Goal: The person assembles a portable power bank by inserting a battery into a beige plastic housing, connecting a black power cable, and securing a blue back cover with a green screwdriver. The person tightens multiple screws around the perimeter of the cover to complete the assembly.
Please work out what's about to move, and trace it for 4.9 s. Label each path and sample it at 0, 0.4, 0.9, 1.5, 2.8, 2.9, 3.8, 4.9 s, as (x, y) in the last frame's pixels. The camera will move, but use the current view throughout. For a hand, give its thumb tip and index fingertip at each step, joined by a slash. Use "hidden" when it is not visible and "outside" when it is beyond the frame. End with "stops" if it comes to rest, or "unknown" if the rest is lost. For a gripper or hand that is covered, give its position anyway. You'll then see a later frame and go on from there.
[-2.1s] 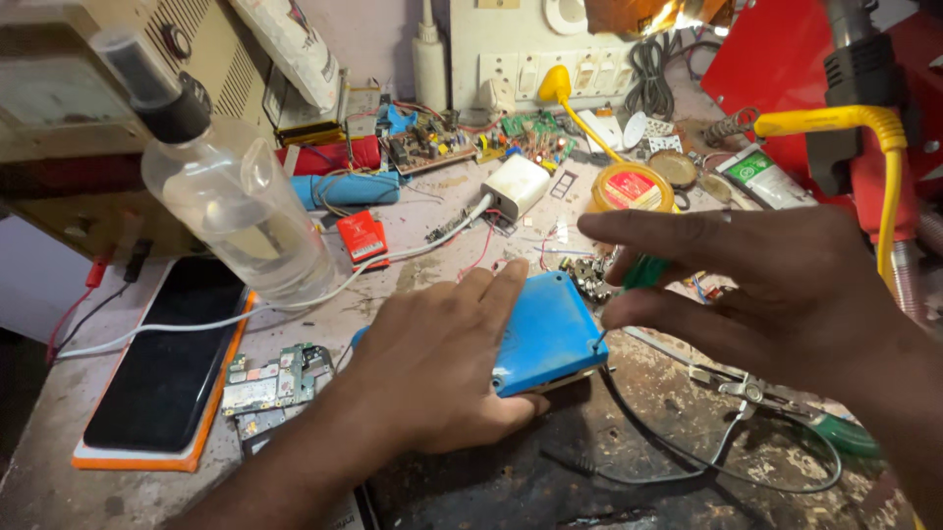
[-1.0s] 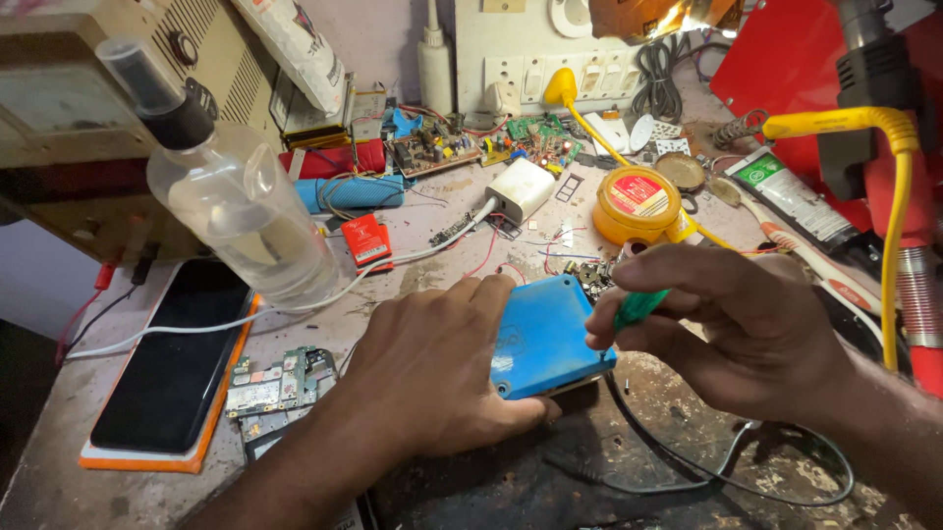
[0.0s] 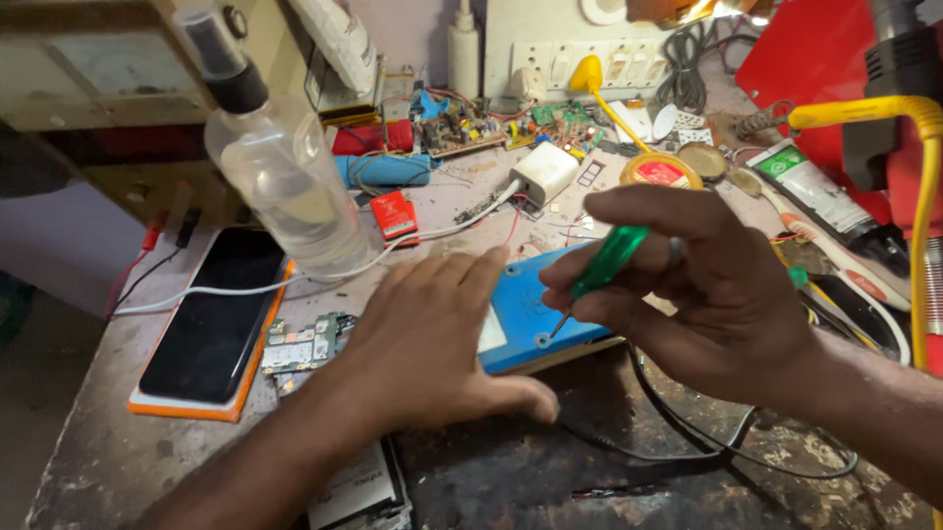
blue plastic back cover: (530, 312) (541, 315) (546, 317) (541, 325) (546, 337) (548, 336) (575, 372) (577, 378)
green screwdriver: (597, 272) (580, 306) (592, 304) (615, 326) (632, 335) (636, 328) (647, 249) (598, 276)
left hand: (551, 414)/(499, 241) (542, 388)/(506, 248) (537, 396)/(519, 259) (549, 375)/(524, 289) (549, 382)/(526, 276) (548, 381)/(525, 276) (541, 373)/(549, 308) (546, 390)/(555, 317)
right hand: (597, 316)/(608, 220) (606, 324)/(577, 262) (638, 326)/(585, 226) (637, 349)/(570, 249) (663, 358)/(601, 243) (643, 376)/(591, 248) (631, 278)/(661, 148) (605, 317)/(578, 199)

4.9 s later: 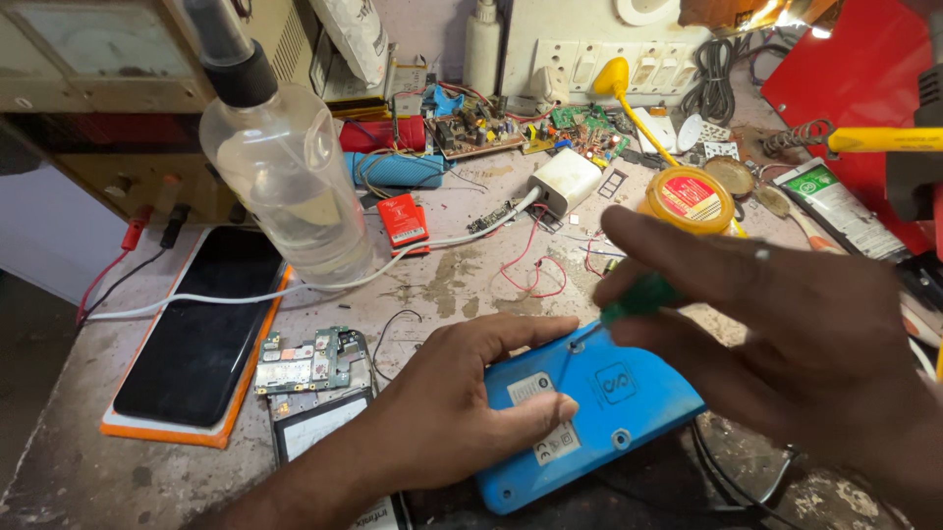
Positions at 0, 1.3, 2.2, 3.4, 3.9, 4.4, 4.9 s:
blue plastic back cover: (594, 403) (592, 376) (625, 353) (615, 325) (609, 324) stops
green screwdriver: (631, 302) (685, 222) (675, 277) (677, 227) (552, 212) (793, 199) (759, 222)
beige plastic housing with battery: hidden (625, 436) (628, 416) (620, 385) (619, 385) (611, 385) (610, 388)
left hand: (562, 416)/(570, 335) (566, 449)/(548, 266) (531, 440)/(529, 263) (535, 402)/(508, 240) (525, 396)/(511, 230) (505, 384)/(499, 255) (505, 395)/(487, 287)
right hand: (634, 345)/(616, 217) (675, 256)/(653, 175) (674, 276)/(650, 195) (642, 295)/(615, 203) (542, 209)/(556, 135) (786, 182)/(844, 125) (765, 208)/(792, 156)

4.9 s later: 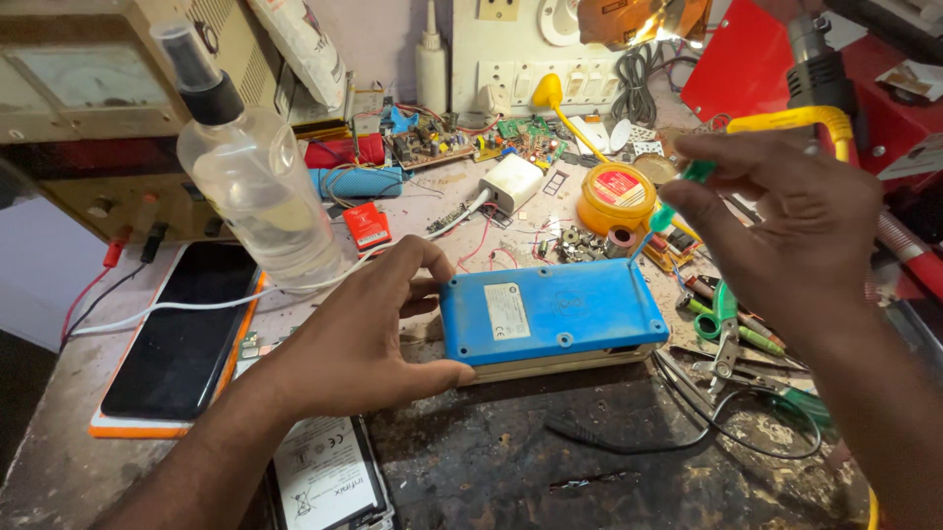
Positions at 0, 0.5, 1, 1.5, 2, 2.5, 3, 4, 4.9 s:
green screwdriver: (670, 206) (674, 214) (667, 210) (667, 209) (670, 207) (671, 204) (678, 200) (705, 283) (704, 279)
left hand: (468, 379)/(445, 283) (458, 381)/(433, 290) (460, 384)/(435, 290) (455, 384)/(445, 281) (455, 383)/(455, 277) (462, 389)/(452, 256) (472, 392)/(454, 251) (467, 391)/(451, 246) (465, 391)/(455, 254)
right hand: (673, 194)/(688, 148) (673, 192)/(678, 142) (682, 189)/(662, 143) (684, 198)/(675, 145) (687, 196)/(682, 140) (680, 208)/(683, 142) (680, 208)/(697, 122) (709, 269)/(729, 210) (741, 266)/(723, 215)

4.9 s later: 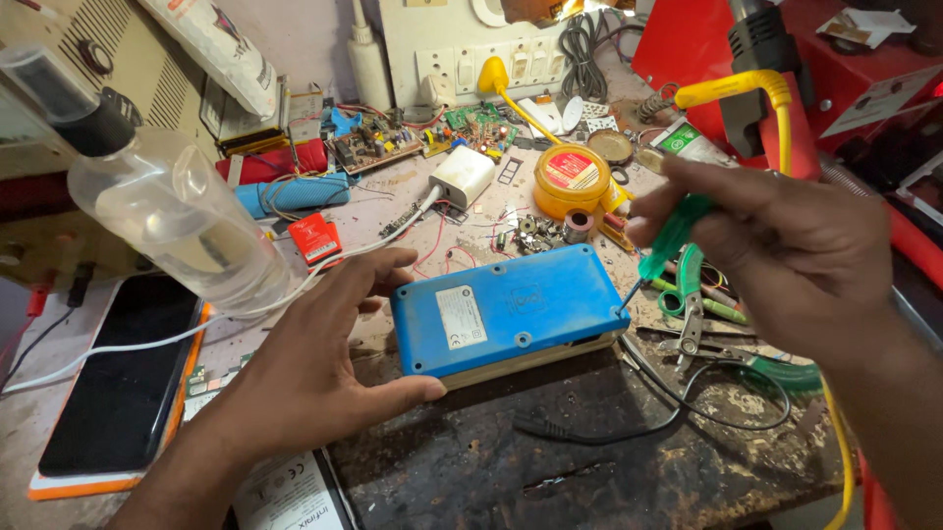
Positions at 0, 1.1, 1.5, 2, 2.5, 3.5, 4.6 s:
green screwdriver: (660, 253) (661, 246) (664, 242) (730, 181) (648, 249) (674, 247) (655, 253)
left hand: (434, 394)/(409, 254) (442, 391)/(410, 239) stops
right hand: (696, 235)/(672, 185) (702, 247)/(680, 184) (682, 230)/(670, 164) (732, 163)/(715, 85) (624, 342)/(576, 242) (669, 249)/(703, 177) (669, 275)/(660, 186)

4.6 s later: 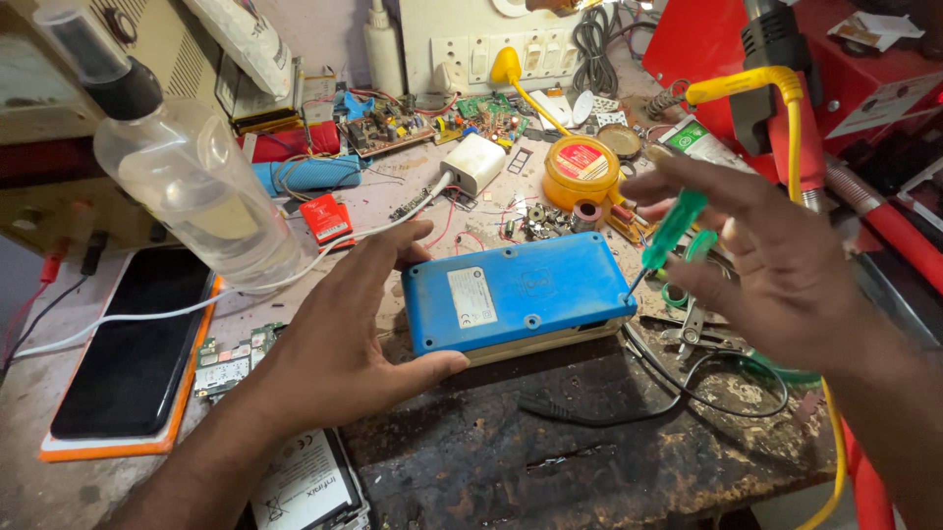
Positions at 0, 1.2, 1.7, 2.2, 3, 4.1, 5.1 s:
blue plastic back cover: (519, 290) (521, 289) (519, 289) (517, 285) (516, 271) (523, 286) (529, 287)
green screwdriver: (663, 244) (644, 167) (658, 249) (652, 249) (643, 247) (646, 252) (671, 173)
left hand: (455, 368)/(422, 221) (449, 373)/(422, 221) (445, 367)/(421, 215) (437, 364)/(418, 222) (441, 341)/(411, 221) (451, 371)/(427, 229) (451, 368)/(429, 213)
right hand: (676, 266)/(671, 178) (638, 166)/(656, 84) (628, 341)/(581, 228) (622, 331)/(580, 226) (622, 308)/(577, 218) (629, 331)/(574, 227) (664, 199)/(642, 147)

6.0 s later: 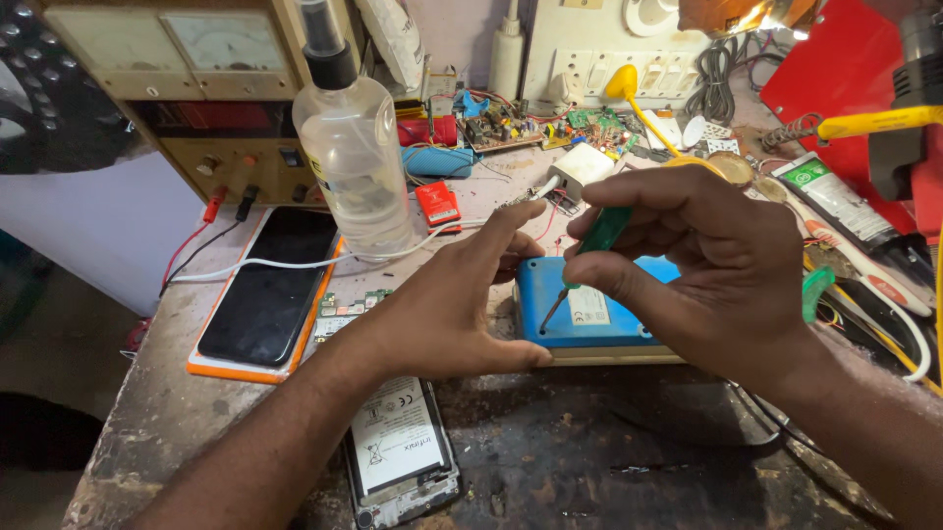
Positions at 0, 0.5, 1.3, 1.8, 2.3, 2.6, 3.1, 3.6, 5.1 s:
blue plastic back cover: (597, 306) (601, 313) (635, 300) (632, 300) (638, 295) (635, 298) (638, 275) (619, 200) (630, 278)
green screwdriver: (589, 250) (585, 259) (591, 190) (573, 198) (812, 164) (778, 289) (793, 256) (857, 246) (810, 271)
beige plastic housing with battery: (611, 356) (611, 356) (636, 354) (633, 354) stops
left hand: (542, 365)/(541, 203) (544, 362)/(540, 202) (549, 357)/(538, 198) (549, 358)/(535, 206) (554, 355)/(526, 229) (546, 353)/(525, 242) (542, 339)/(524, 207) (549, 287)/(484, 186) (533, 340)/(521, 209)
right hand: (584, 270)/(595, 190) (578, 288)/(583, 210) (610, 170)/(610, 111) (580, 184)/(582, 127) (748, 137)/(744, 87) (723, 382)/(688, 241) (728, 340)/(701, 221) (760, 254)/(783, 196) (744, 329)/(723, 229)

